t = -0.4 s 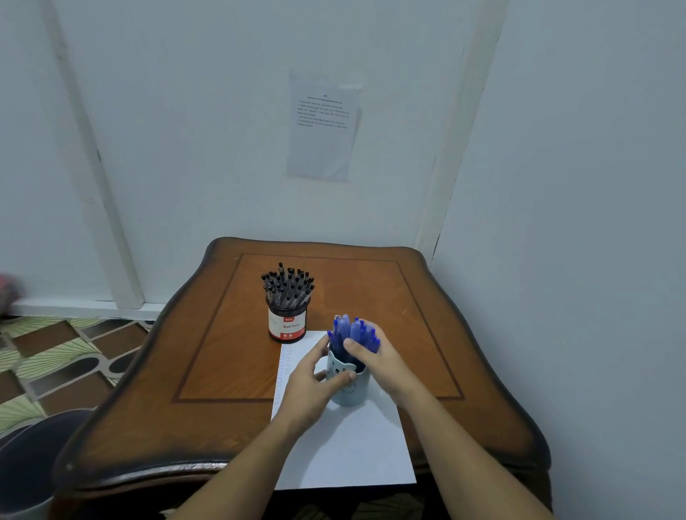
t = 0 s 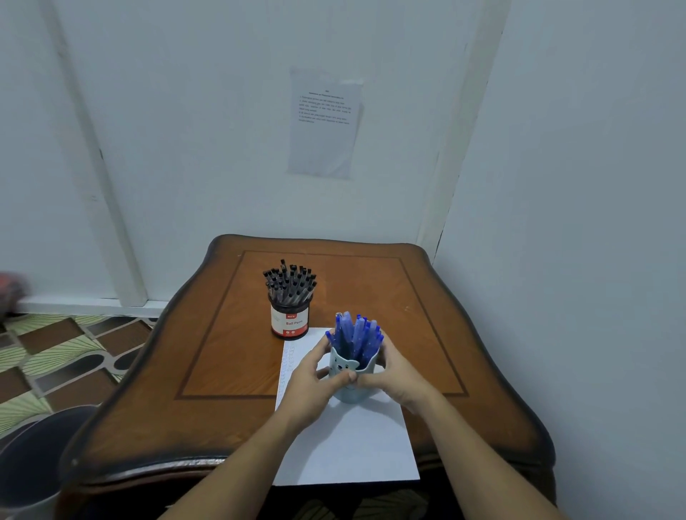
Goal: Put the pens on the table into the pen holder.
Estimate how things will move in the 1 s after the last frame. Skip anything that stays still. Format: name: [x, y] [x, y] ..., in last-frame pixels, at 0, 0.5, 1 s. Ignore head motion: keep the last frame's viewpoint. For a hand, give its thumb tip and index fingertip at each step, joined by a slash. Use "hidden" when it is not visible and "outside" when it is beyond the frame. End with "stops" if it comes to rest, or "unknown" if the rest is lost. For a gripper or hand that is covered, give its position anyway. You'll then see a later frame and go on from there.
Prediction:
light blue pen holder: [354, 376] [365, 337] [373, 316]
bunch of blue pens: [356, 338] [369, 305] [379, 287]
left hand: [357, 370]/[346, 328] [341, 399]/[332, 364] [339, 397]/[329, 365]
right hand: [345, 384]/[351, 335] [357, 343]/[375, 302] [368, 332]/[390, 296]

